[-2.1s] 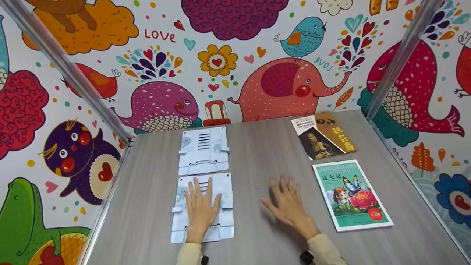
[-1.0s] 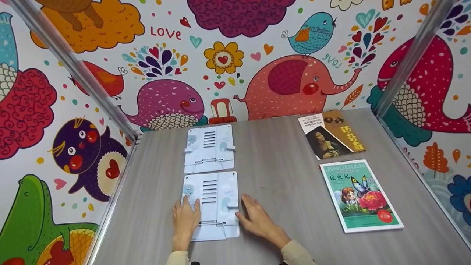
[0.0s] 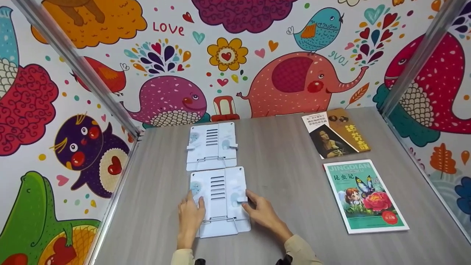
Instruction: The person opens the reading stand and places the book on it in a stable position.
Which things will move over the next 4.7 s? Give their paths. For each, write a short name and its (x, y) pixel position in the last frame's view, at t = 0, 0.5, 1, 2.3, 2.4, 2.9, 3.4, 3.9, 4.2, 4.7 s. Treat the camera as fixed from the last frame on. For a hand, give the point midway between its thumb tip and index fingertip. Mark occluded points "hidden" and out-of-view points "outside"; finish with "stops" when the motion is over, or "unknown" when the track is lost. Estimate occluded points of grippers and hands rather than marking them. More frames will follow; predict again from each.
pale blue folding reading stand: (219, 201) (236, 199) (253, 195) (276, 187) stops
left hand: (196, 198) (209, 195) (227, 192) (250, 186) (247, 185) (247, 182) stops
right hand: (244, 200) (261, 195) (280, 192) (306, 188) (307, 190) (297, 212) stops

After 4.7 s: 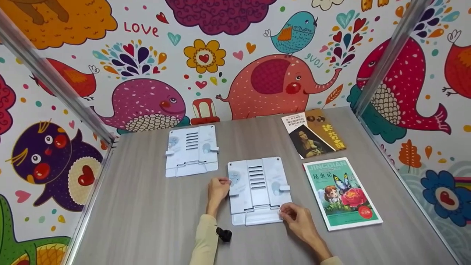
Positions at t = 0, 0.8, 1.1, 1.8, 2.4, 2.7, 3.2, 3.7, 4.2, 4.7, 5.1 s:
pale blue folding reading stand: (258, 190) (258, 190) (258, 190) (258, 190) (259, 189) (258, 188) (259, 186) (260, 188) (262, 193) (263, 198) (264, 201)
left hand: (229, 185) (229, 185) (229, 185) (229, 185) (230, 184) (229, 182) (227, 178) (225, 176) (225, 181) (224, 191) (225, 197)
right hand: (281, 216) (281, 218) (280, 218) (288, 179) (286, 178) (286, 177) (287, 173) (291, 170) (296, 172) (300, 180) (302, 186)

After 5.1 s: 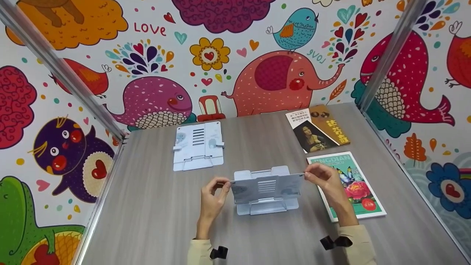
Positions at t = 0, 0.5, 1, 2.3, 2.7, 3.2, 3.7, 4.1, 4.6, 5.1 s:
pale blue folding reading stand: (266, 191) (267, 193) (266, 190) (261, 186) (262, 185) (259, 184) (262, 186) (262, 186) (263, 186) (267, 186)
left hand: (229, 187) (230, 191) (228, 184) (231, 154) (236, 150) (238, 149) (241, 150) (241, 152) (245, 150) (259, 148)
right hand: (304, 177) (306, 182) (306, 190) (273, 204) (262, 204) (253, 204) (279, 196) (287, 198) stops

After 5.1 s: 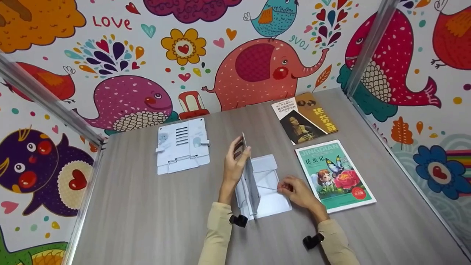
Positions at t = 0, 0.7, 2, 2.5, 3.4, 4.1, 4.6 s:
pale blue folding reading stand: (256, 184) (262, 183) (261, 181) (261, 181) (253, 177) (251, 175) (252, 170)
left hand: (245, 146) (261, 145) (247, 150) (246, 152) (227, 158) (219, 170) (220, 177)
right hand: (278, 193) (279, 193) (282, 190) (277, 200) (278, 196) (283, 180) (284, 166)

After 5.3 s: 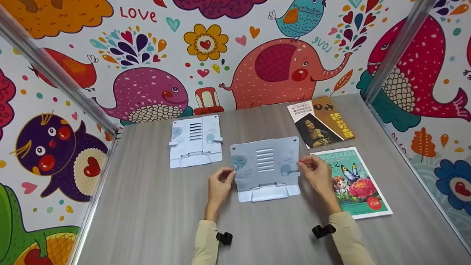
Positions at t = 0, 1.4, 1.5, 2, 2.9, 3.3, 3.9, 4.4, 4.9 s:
pale blue folding reading stand: (266, 169) (266, 182) stops
green book with butterfly cover: (350, 183) (349, 183) (349, 184) (345, 188) (346, 183) (341, 166) (312, 144) (291, 140) (277, 140)
left hand: (234, 175) (325, 189) (325, 190) (319, 190) (319, 185) (309, 171) (281, 152) (261, 149) (248, 150)
right hand: (299, 165) (363, 180) (365, 182) (371, 194) (370, 188) (364, 171) (337, 149) (316, 144) (302, 144)

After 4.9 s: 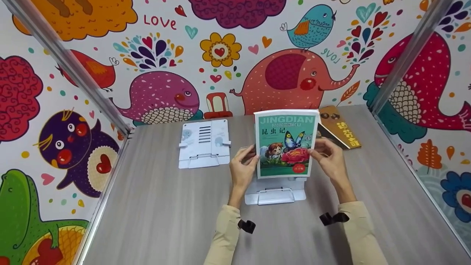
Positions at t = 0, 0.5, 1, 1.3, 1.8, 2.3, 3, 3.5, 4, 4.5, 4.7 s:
pale blue folding reading stand: (274, 184) (274, 184) (274, 184) (274, 184) (274, 184) (274, 184) (276, 197) (275, 187) (277, 173) (281, 160) (282, 156)
green book with butterfly cover: (285, 145) (278, 150) (277, 159) (276, 163) (274, 166) (274, 166) (273, 166) (275, 159) (277, 147) (278, 137) (278, 134)
left hand: (257, 153) (250, 159) (250, 166) (248, 171) (248, 174) (240, 193) (243, 196) (247, 190) (250, 180) (255, 172) (256, 170)
right hand: (310, 149) (303, 154) (301, 161) (299, 166) (300, 170) (305, 187) (305, 192) (304, 186) (303, 178) (304, 167) (303, 164)

